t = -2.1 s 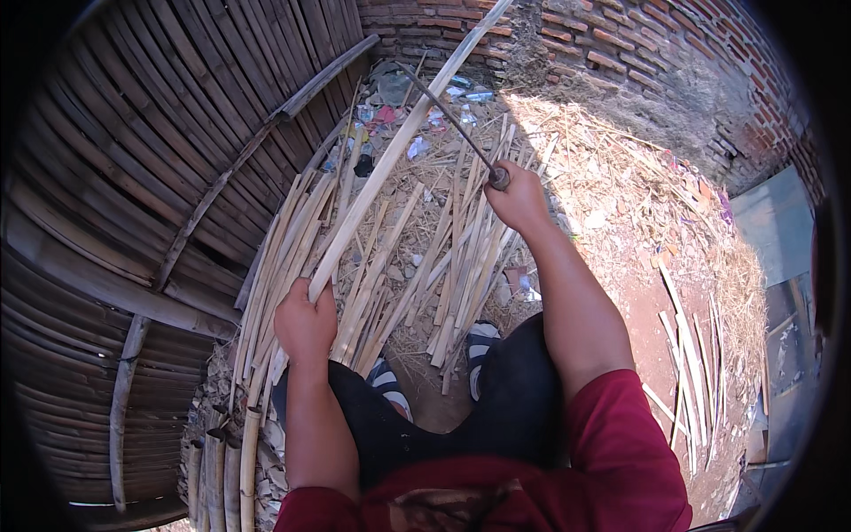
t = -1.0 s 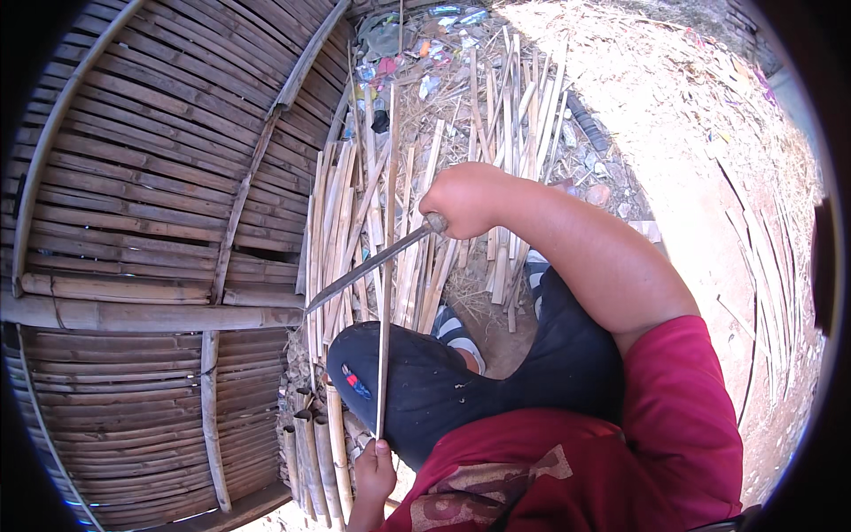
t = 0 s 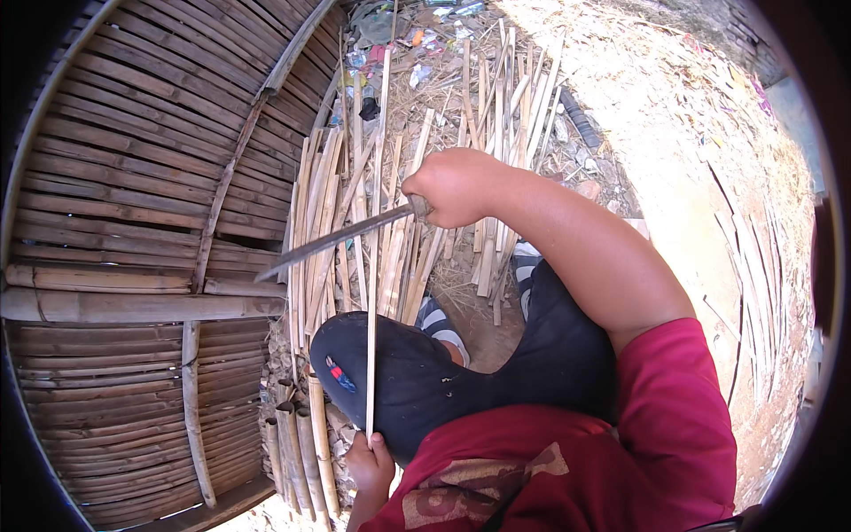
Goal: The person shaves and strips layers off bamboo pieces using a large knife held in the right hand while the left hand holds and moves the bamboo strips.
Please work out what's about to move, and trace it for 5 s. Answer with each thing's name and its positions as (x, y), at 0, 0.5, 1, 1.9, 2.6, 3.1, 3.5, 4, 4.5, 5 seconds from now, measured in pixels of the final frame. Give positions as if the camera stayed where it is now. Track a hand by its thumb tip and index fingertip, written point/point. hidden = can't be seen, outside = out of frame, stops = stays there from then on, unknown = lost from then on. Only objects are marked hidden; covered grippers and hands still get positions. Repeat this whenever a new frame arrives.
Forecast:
large knife: (352, 231) (363, 249) (367, 240) (350, 172) (367, 261) (369, 235) (376, 255) (362, 212) (373, 215) (383, 142)
long pale bamboo strip: (374, 242) (384, 243) (388, 243) (362, 235) (374, 238) (383, 251) (396, 259) (384, 258) stops
right hand: (437, 210)/(433, 194) (448, 211)/(440, 194) (451, 216)/(442, 194) (438, 190)/(435, 171) (444, 212)/(439, 192) (451, 207)/(444, 188) (447, 221)/(445, 204) (448, 227)/(440, 209) (450, 210)/(444, 196) (457, 167)/(456, 157)

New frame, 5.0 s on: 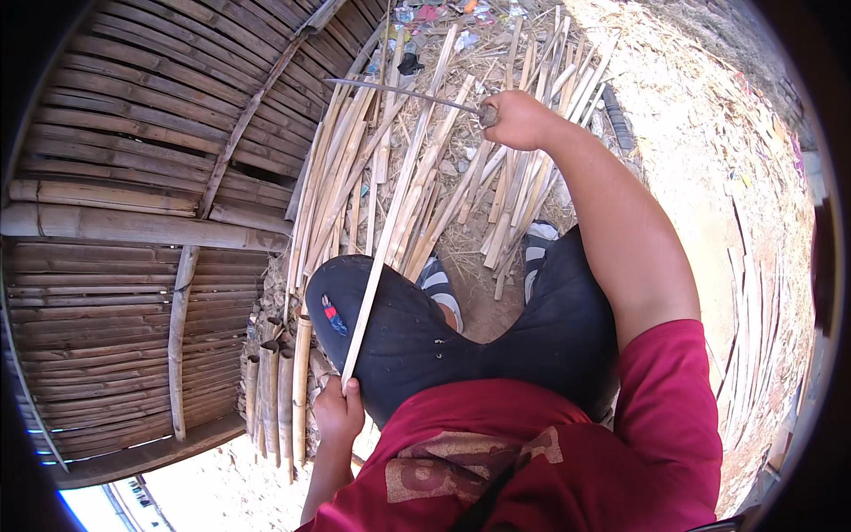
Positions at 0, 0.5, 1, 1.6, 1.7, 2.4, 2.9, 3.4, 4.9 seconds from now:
large knife: (419, 94) (423, 98) (441, 69) (435, 63) (395, 137) (422, 67) (480, 29) (424, 105) (397, 144)
long pale bamboo strip: (394, 206) (401, 208) (404, 199) (400, 193) (401, 189) (391, 183) (408, 187) (413, 229) (402, 212)
left hand: (354, 378)/(348, 394) (361, 376)/(347, 390) (359, 376)/(348, 390) (358, 376)/(346, 387) (360, 376)/(349, 387) (357, 374)/(349, 387) (358, 384)/(351, 392) (353, 392)/(335, 399) (357, 396)/(358, 412)
right hand: (489, 132)/(489, 123) (484, 138)/(483, 126) (494, 118)/(498, 107) (500, 116)/(498, 107) (488, 147)/(480, 137) (494, 116)/(498, 105) (525, 89)/(537, 63) (506, 131)/(498, 103) (477, 172)/(479, 150)

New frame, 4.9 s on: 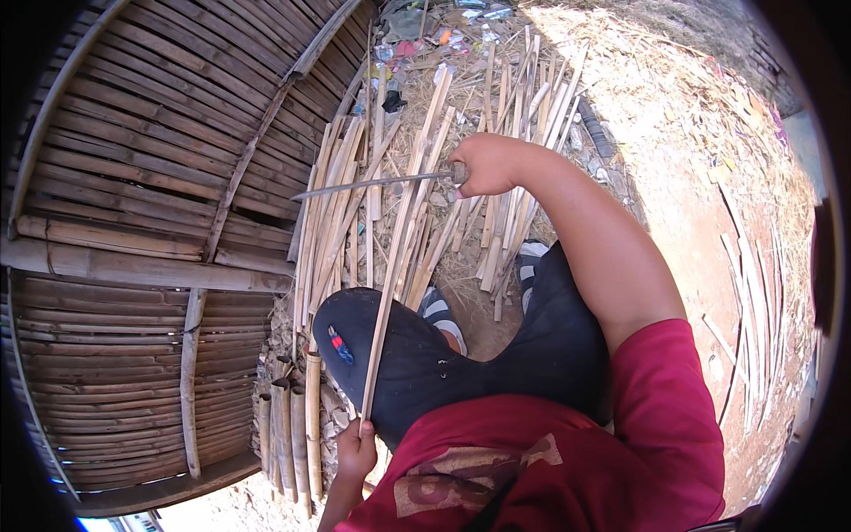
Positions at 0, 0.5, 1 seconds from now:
large knife: (386, 181) (373, 238) (376, 161)
long pale bamboo strip: (398, 245) (376, 240) (362, 238)
right hand: (461, 200)/(463, 179) (447, 224)/(442, 201) (453, 185)/(453, 159)

